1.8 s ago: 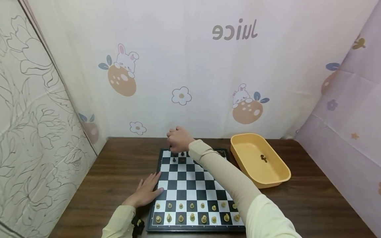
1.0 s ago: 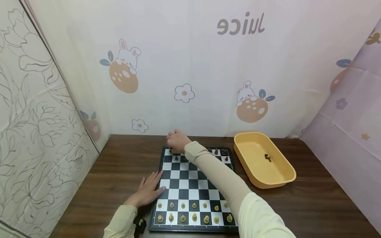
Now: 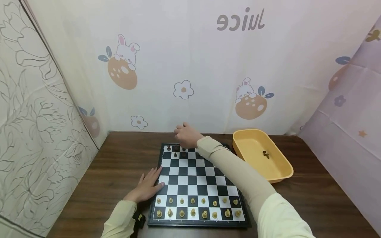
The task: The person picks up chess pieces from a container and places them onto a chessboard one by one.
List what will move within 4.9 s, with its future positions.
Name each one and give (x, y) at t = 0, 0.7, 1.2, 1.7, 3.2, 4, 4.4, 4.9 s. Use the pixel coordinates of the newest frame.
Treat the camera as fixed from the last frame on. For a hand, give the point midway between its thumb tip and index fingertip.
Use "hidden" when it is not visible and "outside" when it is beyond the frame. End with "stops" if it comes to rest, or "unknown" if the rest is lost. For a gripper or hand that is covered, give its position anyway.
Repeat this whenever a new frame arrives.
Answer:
right hand: (185, 141) (209, 136) (232, 132) (250, 135) (272, 153) (270, 153) stops

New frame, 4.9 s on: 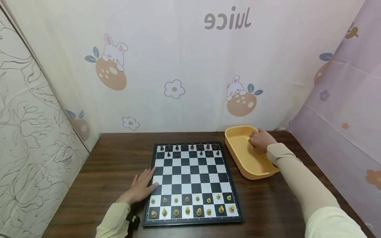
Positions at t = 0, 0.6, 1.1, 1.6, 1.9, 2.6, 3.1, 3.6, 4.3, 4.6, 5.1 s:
dark chess pawn: hidden (241, 138) (226, 136) (208, 135) (196, 135) (176, 143) (162, 151) (161, 153) stops
right hand: (261, 146) (249, 138) (232, 135) (215, 135) (203, 135) (183, 141) (168, 150) (166, 154) (168, 151) (183, 145) (209, 143)

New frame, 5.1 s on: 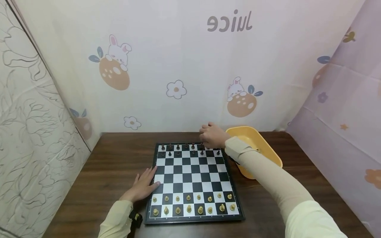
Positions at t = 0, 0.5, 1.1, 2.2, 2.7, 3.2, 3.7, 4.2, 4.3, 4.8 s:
right hand: (209, 142) (229, 141) (250, 144) (265, 151) (264, 151) (262, 149) stops

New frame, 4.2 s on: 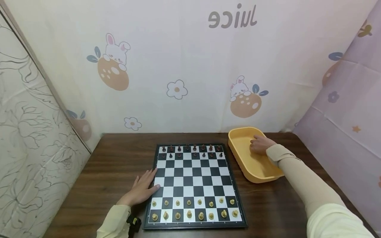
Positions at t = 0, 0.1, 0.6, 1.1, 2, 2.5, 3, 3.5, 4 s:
dark chess pawn: hidden hidden hidden hidden (252, 148) (242, 140) (222, 140) (203, 143) (190, 150)
right hand: (263, 149) (262, 149) (264, 151) (263, 150) (260, 147) (250, 140) (231, 139) (209, 142) (195, 149)

